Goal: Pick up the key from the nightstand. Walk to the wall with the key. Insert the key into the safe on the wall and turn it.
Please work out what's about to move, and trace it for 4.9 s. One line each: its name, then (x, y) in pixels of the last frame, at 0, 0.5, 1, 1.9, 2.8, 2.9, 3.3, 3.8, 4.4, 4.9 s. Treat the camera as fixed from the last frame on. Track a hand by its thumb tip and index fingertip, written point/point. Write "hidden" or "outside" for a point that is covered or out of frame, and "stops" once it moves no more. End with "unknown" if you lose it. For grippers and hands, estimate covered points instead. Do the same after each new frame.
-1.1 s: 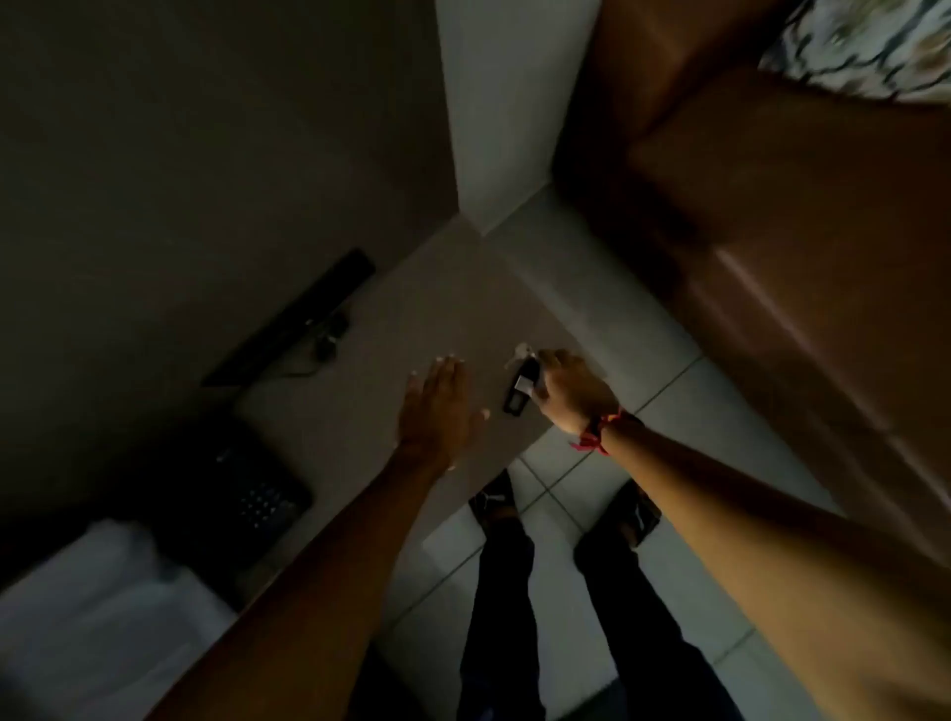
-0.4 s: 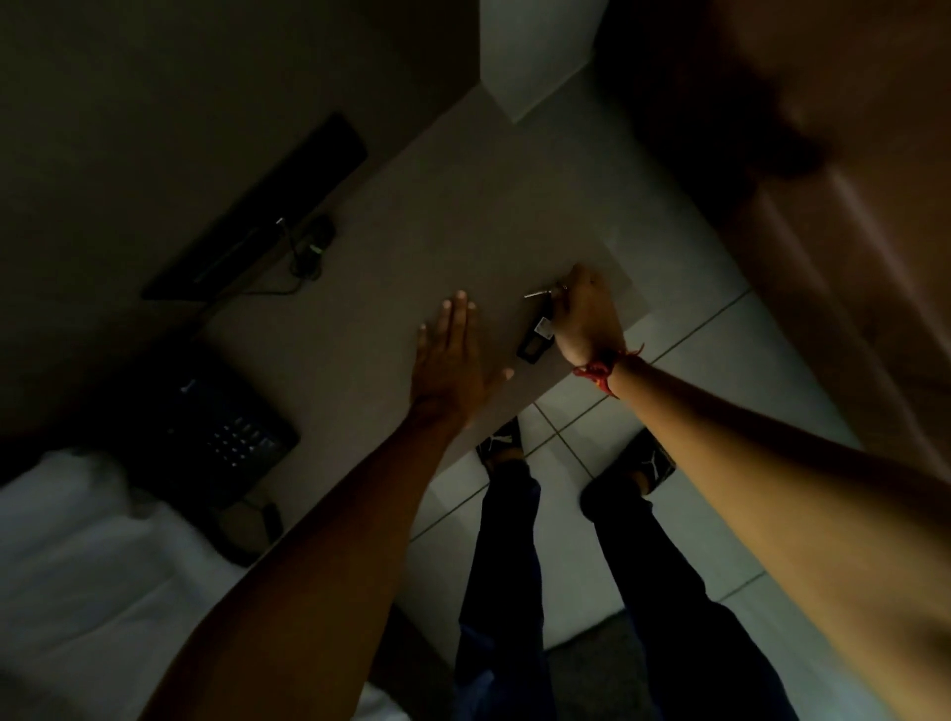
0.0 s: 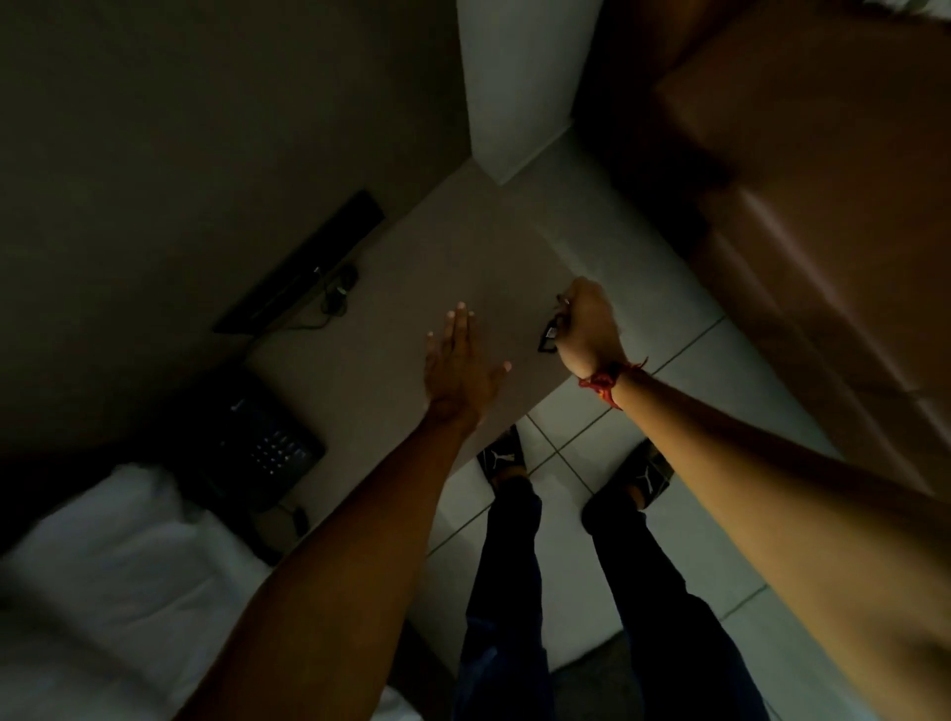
key with black house-shaped tag: (554, 329) outside hidden hidden hidden hidden hidden hidden hidden hidden
left hand: (503, 363)/(463, 311) outside unknown
right hand: (573, 319)/(562, 303) outside unknown

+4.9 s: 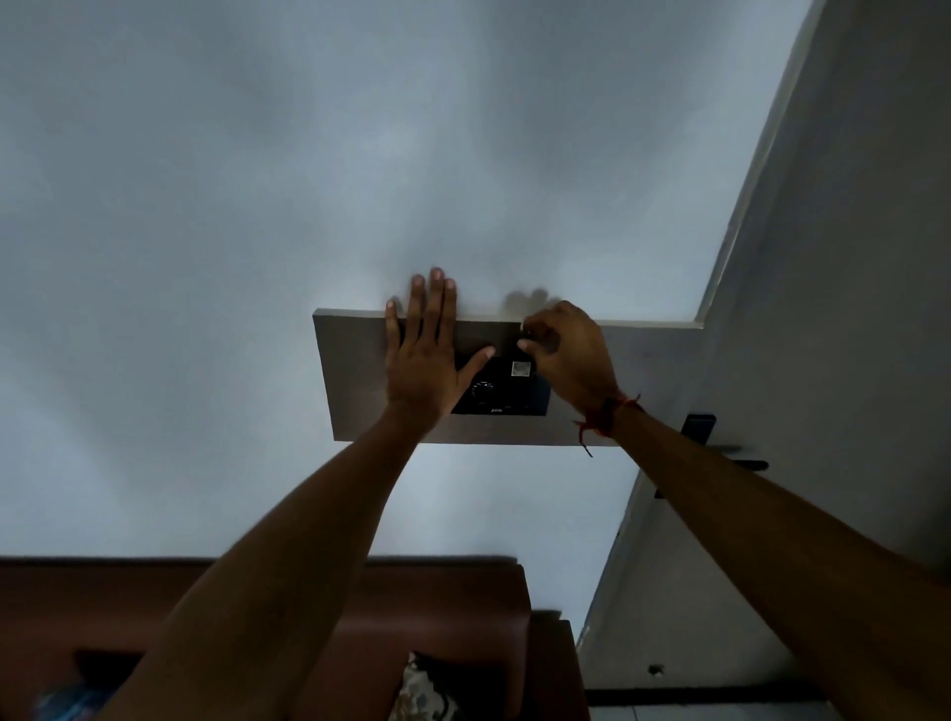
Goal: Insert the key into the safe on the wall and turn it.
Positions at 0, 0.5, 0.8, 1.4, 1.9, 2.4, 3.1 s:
right hand: (522, 345)/(528, 332) (521, 320)/(525, 328) (526, 339)/(524, 329) (515, 330)/(537, 323) (518, 338)/(530, 320) (516, 337)/(522, 330) (530, 357)/(523, 354)

